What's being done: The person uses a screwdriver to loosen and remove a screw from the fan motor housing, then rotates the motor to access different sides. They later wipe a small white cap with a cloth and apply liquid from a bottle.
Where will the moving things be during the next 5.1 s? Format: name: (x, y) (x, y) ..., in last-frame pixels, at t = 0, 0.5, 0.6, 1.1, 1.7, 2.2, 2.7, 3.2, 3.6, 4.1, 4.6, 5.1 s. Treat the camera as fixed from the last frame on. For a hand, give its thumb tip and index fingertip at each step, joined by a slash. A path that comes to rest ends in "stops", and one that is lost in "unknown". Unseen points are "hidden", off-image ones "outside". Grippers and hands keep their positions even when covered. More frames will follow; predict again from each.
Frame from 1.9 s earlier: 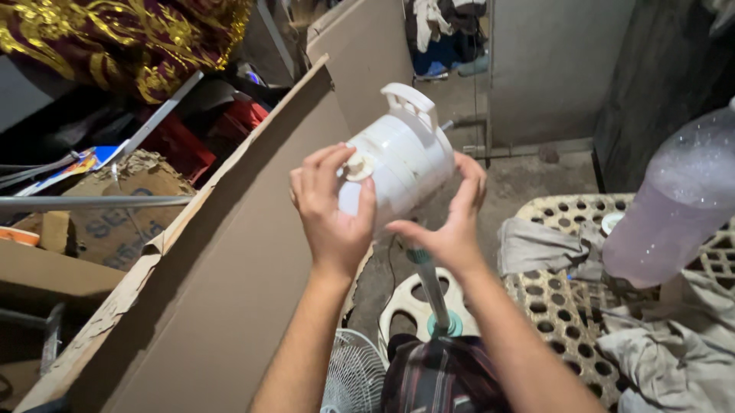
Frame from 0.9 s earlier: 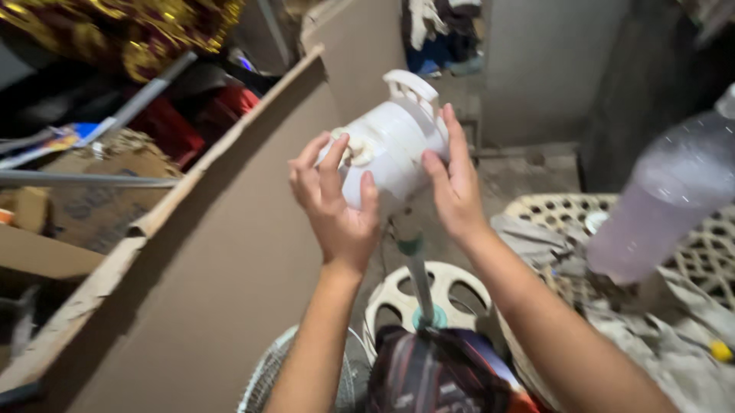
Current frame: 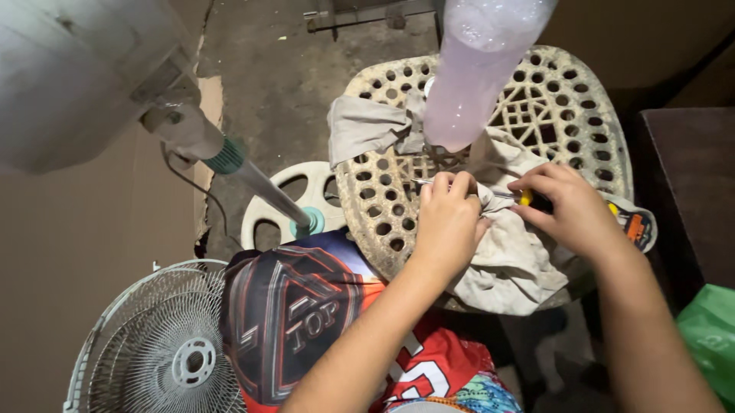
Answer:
white stand fan motor housing: (80, 75) (80, 75) (80, 75) (80, 75) (80, 75) (80, 75) (80, 75) (42, 12) (41, 23) outside outside outside
yellow and black screwdriver: (528, 198) (538, 179) (535, 176) (301, 200) (269, 199) (290, 201) (331, 178) (407, 135) (390, 137) (312, 104) (299, 87) (296, 67)
small dark screw: hidden (433, 132) (427, 117) (263, 192) (200, 199) (206, 193) (261, 118) (323, 50) (295, 65) (202, 53) (192, 62) (180, 56)
left hand: (488, 225)/(475, 212) (394, 194)/(388, 181) (339, 192)/(333, 178) (196, 219)/(199, 209) (127, 235)/(124, 220) (128, 235)/(114, 219) (68, 240)/outside (128, 111)/outside (81, 121)/outside (157, 91)/outside (152, 94)/outside (148, 92)/outside
right hand: (515, 210)/(516, 191) (542, 172)/(537, 165) (535, 160)/(522, 154) (395, 176)/(356, 147) (374, 171)/(330, 142) (370, 195)/(335, 157) (390, 176)/(370, 153) (434, 148)/(413, 131) (412, 144)/(398, 121) (347, 112)/(350, 93) (337, 104)/(329, 80) (349, 95)/(364, 57)

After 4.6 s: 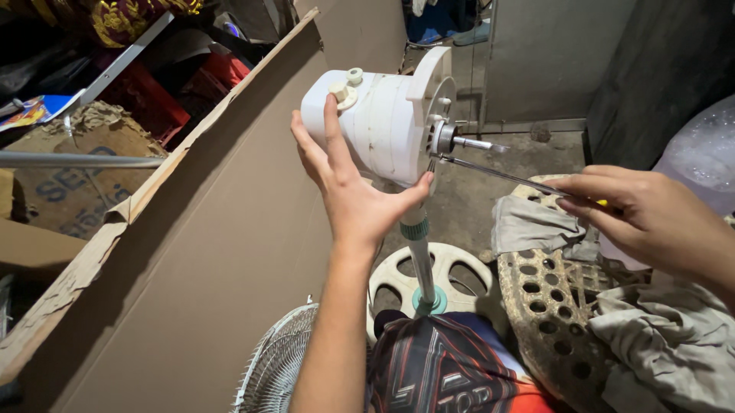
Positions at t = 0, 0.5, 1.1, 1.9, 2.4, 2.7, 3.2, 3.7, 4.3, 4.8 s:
white stand fan motor housing: (377, 120) (374, 120) (371, 121) (369, 128) (364, 129) (360, 130) stops
yellow and black screwdriver: (597, 202) (614, 191) (583, 168) (598, 187) (643, 166) (641, 175) (635, 156) (614, 175) (610, 178) (607, 186)
left hand: (428, 179)/(323, 95) (428, 178)/(321, 96) (429, 176)/(317, 96) (428, 175)/(316, 100) (426, 175)/(311, 101) stops
right hand: (558, 208)/(547, 186) (577, 203)/(598, 176) (582, 188)/(598, 176) (552, 204)/(569, 172) (544, 173)/(560, 166) (522, 166)/(556, 156) (508, 170)/(509, 131) (491, 161)/(503, 159) (475, 163)/(491, 159) (468, 174)/(481, 163)

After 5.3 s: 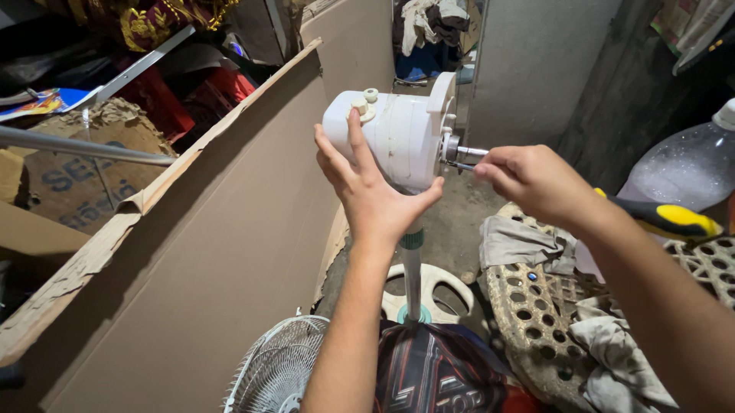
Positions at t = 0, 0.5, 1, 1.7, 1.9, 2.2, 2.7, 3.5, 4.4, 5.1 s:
yellow and black screwdriver: (597, 196) (606, 212) (597, 225) (600, 200) (606, 185) (616, 214) (620, 196) (608, 196) (602, 195) (599, 287)
right hand: (476, 174)/(484, 178) (475, 177)/(487, 186) (471, 196)/(485, 176) (469, 174)/(482, 179) (472, 167)/(484, 185) (481, 170)/(478, 183) (478, 168)/(489, 169) (470, 172)/(480, 171) (463, 173)/(476, 171) (562, 183)/(547, 180)

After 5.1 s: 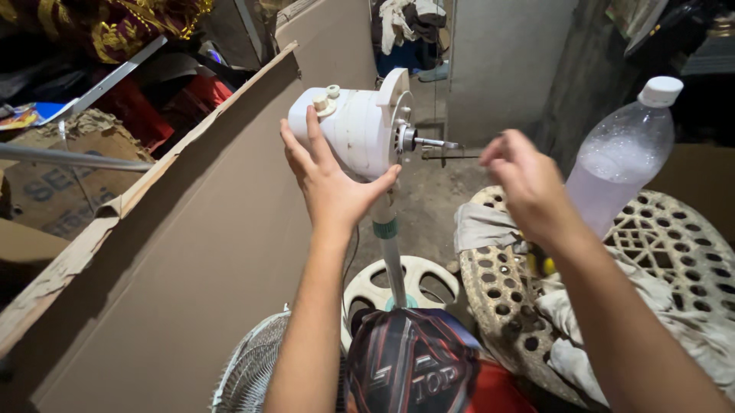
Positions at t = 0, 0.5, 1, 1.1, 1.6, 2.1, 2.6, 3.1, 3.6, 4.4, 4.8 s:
white stand fan motor housing: (350, 128) (350, 128) (343, 128) (346, 130) (344, 136) (339, 136) stops
yellow and black screwdriver: (537, 255) (531, 269) (500, 227) (493, 206) (456, 183) (548, 184) (523, 202) (523, 204) (520, 207) (536, 201) (520, 181)
left hand: (395, 172)/(304, 106) (392, 173)/(301, 109) (391, 173)/(300, 107) (387, 174)/(297, 108) (384, 179)/(288, 118) (384, 181)/(288, 119) (382, 180)/(283, 118) (383, 180)/(283, 117) (382, 180)/(284, 116) (382, 177)/(281, 117) (389, 173)/(282, 119)
right hand: (501, 162)/(489, 162) (540, 220)/(521, 224) (502, 230)/(495, 214) (492, 216)/(489, 198) (453, 186)/(447, 174) (464, 164)/(454, 154) (437, 176)/(431, 167) (441, 179)/(435, 169) (437, 181)/(431, 172) (439, 176)/(439, 171) (432, 170)/(446, 159)

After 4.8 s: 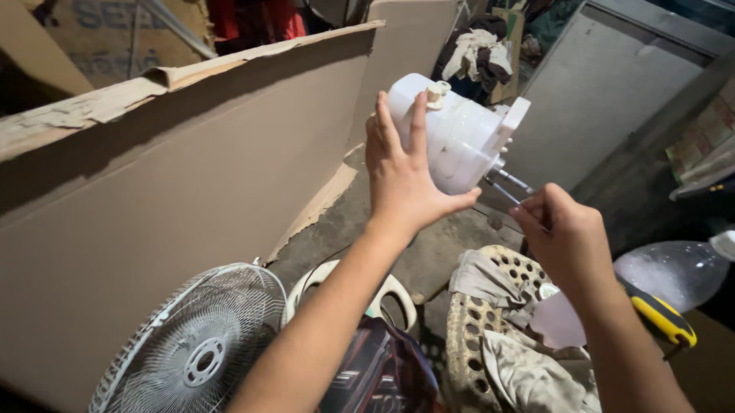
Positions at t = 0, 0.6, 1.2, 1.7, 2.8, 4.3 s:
white stand fan motor housing: (454, 132) (452, 133) (452, 131) (458, 136) (473, 132) (472, 142)
yellow and black screwdriver: (597, 268) (599, 259) (609, 251) (608, 268) (622, 267) (532, 314)
left hand: (473, 194)/(419, 89) (470, 194)/(415, 88) (468, 194)/(415, 89) (473, 197)/(423, 89) (477, 195)/(436, 89) (469, 205)/(439, 96)
right hand: (513, 213)/(531, 210) (520, 198)/(523, 209) (511, 198)/(518, 197) (513, 206)/(526, 208) (509, 201)/(525, 208) (495, 210)/(480, 226)

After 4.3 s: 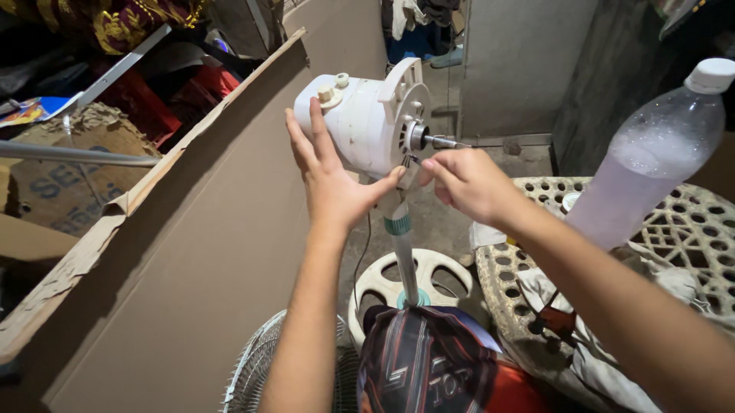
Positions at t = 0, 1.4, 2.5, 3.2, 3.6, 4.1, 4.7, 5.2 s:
white stand fan motor housing: (359, 122) (382, 110) (370, 120) (370, 120) (371, 120) (365, 115) (358, 122) (360, 121)
yellow and black screwdriver: (509, 240) (544, 251) (555, 193) (551, 193) (553, 193) (560, 183) (559, 174) (568, 162)
left hand: (402, 173)/(308, 98) (565, 179)/(566, 171) (411, 104)/(395, 73) (411, 106)/(394, 72) (410, 105)/(392, 73) (409, 102)/(390, 71) (412, 103)/(391, 74) (415, 101)/(393, 75)
right hand: (426, 164)/(425, 184) (538, 272)/(549, 244) (571, 212)/(573, 182) (569, 214)/(570, 184) (573, 211)/(572, 182) (601, 196)/(579, 184) (588, 184)/(575, 186) (581, 180)/(582, 159)

